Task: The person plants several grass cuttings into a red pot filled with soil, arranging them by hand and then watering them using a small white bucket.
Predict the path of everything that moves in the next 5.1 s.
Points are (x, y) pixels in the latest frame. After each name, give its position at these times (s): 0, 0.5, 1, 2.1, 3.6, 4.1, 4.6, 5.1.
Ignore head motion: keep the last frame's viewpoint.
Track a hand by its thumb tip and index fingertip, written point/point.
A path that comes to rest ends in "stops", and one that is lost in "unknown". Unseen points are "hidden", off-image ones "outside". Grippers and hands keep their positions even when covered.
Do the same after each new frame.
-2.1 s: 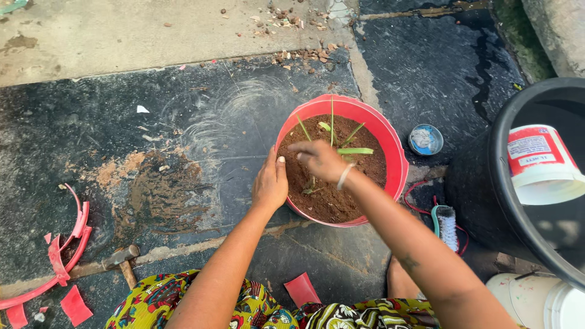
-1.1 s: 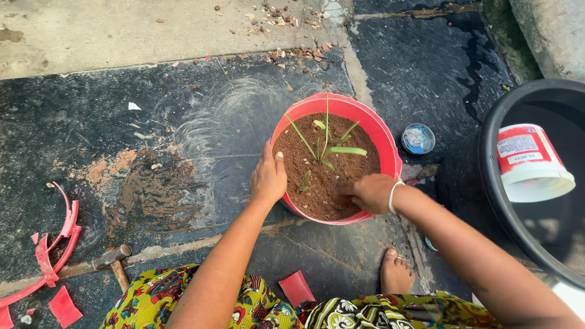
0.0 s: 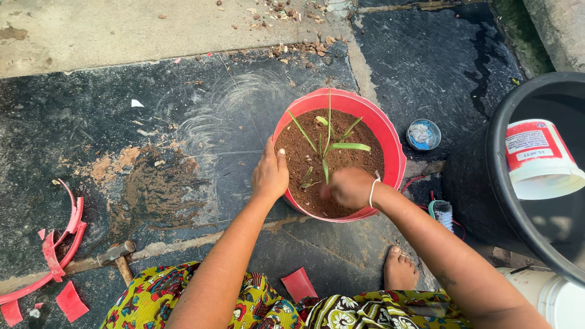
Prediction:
right hand: (334, 187)/(318, 189) (334, 194)/(325, 196) (304, 160)/(290, 142) (320, 170)/(321, 158) (328, 162)/(326, 155) (325, 168)/(321, 153) (328, 163)/(325, 158) (328, 162)/(324, 153)

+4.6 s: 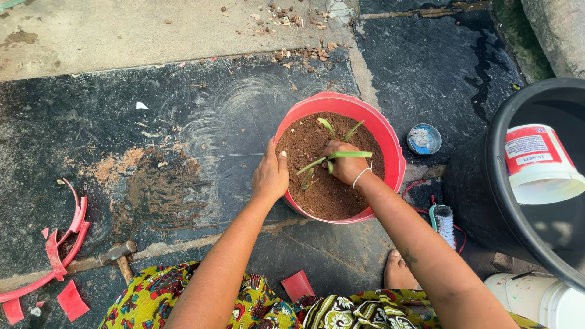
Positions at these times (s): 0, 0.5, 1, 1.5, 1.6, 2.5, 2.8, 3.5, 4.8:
small white bucket with red label: (541, 164) (541, 164) (541, 164) (541, 164) (541, 164) (541, 164) (541, 164) (541, 164) (531, 153)
left hand: (283, 153)/(270, 138) (283, 153)/(270, 137) (284, 154)/(271, 138) (283, 154)/(270, 138) (283, 153)/(269, 137) (282, 153)/(268, 138) (282, 153)/(268, 137) (281, 153)/(268, 137) (268, 147)/(257, 134)
right hand: (328, 165)/(325, 160) (328, 164)/(325, 155) (327, 166)/(320, 153) (322, 165)/(324, 160) (323, 165)/(323, 160) (334, 171)/(330, 158) (342, 173)/(333, 171) (332, 186)/(326, 182) (540, 161)/(537, 132)

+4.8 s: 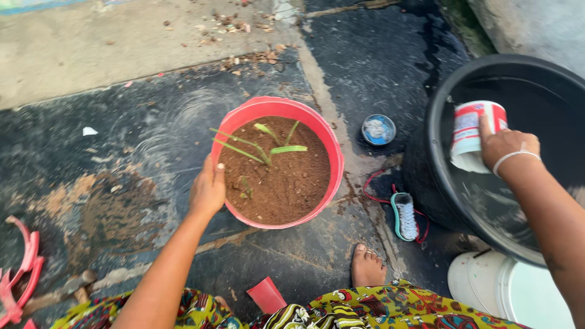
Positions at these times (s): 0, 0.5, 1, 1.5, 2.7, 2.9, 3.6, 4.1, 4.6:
small white bucket with red label: (477, 136) (491, 123) (304, 150) (233, 193) (229, 174) (223, 175) (213, 173) (209, 169) (226, 154)
left hand: (219, 163)/(209, 152) (222, 173)/(207, 156) (230, 202)/(237, 176) (160, 206)/(234, 174) (184, 184)/(217, 163) (177, 185)/(209, 161) (170, 183)/(195, 157) (167, 177)/(211, 160) (187, 154)/(227, 141)
right hand: (490, 142)/(485, 113) (514, 115)/(521, 97) (355, 114)/(347, 102) (284, 158)/(282, 154) (299, 129)/(290, 132) (301, 137)/(302, 140) (279, 126)/(264, 118) (289, 121)/(289, 127) (302, 107)/(288, 103)

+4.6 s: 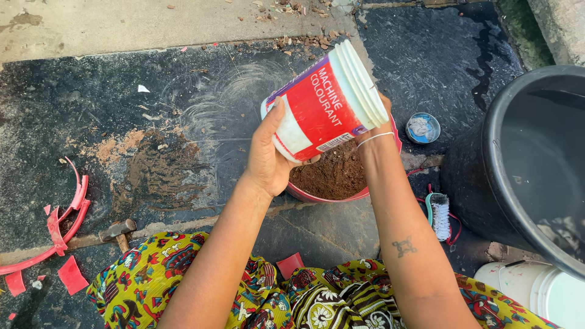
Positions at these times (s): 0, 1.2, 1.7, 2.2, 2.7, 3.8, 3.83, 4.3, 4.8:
small white bucket with red label: (324, 103) (325, 95) (299, 108) (289, 109) (275, 109) (250, 98) (250, 98) (275, 106) (323, 123)
left hand: (275, 102)/(305, 99) (280, 93)/(308, 96) (254, 105)/(284, 105) (244, 109)/(273, 108) (226, 111)/(259, 109) (196, 103)/(234, 98) (196, 103)/(234, 98) (227, 107)/(258, 104) (280, 120)/(306, 118)
right hand: (367, 84)/(353, 78) (350, 69)/(338, 62) (338, 86)/(325, 79) (328, 89)/(316, 86) (316, 97)/(309, 99) (332, 85)/(332, 88) (339, 88)/(339, 90) (363, 112)/(360, 114) (379, 108)/(365, 106)

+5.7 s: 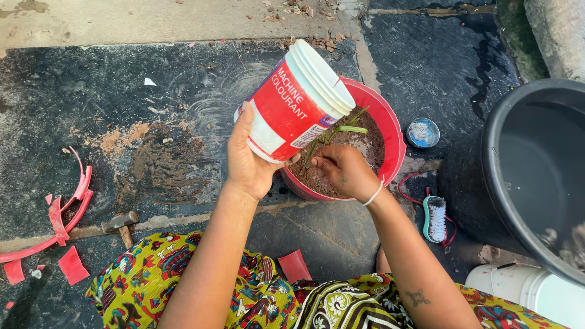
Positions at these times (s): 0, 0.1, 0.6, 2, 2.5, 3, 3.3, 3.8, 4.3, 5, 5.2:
small white bucket with red label: (293, 102) (290, 105) (322, 125) (299, 109) (302, 108) (278, 94) (267, 92) (288, 97) (266, 86) (272, 92) (273, 93)
left hand: (242, 107)/(274, 102) (239, 109)/(271, 103) (280, 123)/(281, 110) (250, 113)/(278, 110) (248, 114)/(282, 106) (221, 105)/(257, 96) (209, 104)/(245, 93) (241, 103)/(248, 91) (205, 101)/(241, 90) (217, 101)/(250, 93) (217, 102)/(251, 94)
right hand: (316, 162)/(317, 167) (317, 159)/(314, 166) (370, 122)/(357, 119) (355, 123)/(347, 112) (403, 94)/(404, 104) (317, 112)/(314, 119) (306, 123)/(304, 127) (337, 82)/(324, 79) (343, 80)/(338, 82) (388, 100)/(381, 103) (358, 143)/(350, 143)

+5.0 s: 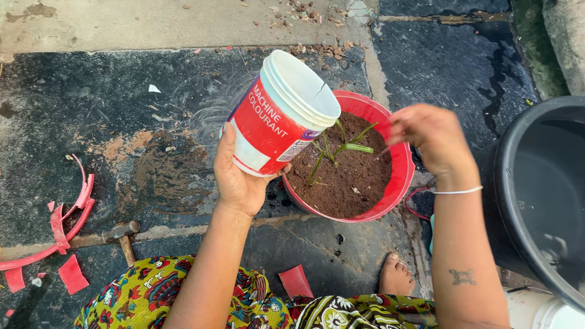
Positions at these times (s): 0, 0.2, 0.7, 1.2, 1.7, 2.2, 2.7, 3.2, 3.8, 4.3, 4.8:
long-leaved green grass cutting: (334, 156) (334, 156) (333, 150) (344, 147) (342, 148) (336, 150) stops
right hand: (401, 119)/(393, 122) (368, 160)/(359, 160) (333, 166)/(337, 147) (335, 160)/(341, 155) (336, 160)/(335, 155) (351, 163)/(334, 146) (346, 165)/(332, 154) (347, 161)/(339, 155) (352, 162)/(341, 146) (348, 182)/(323, 161) (346, 183)/(327, 157)

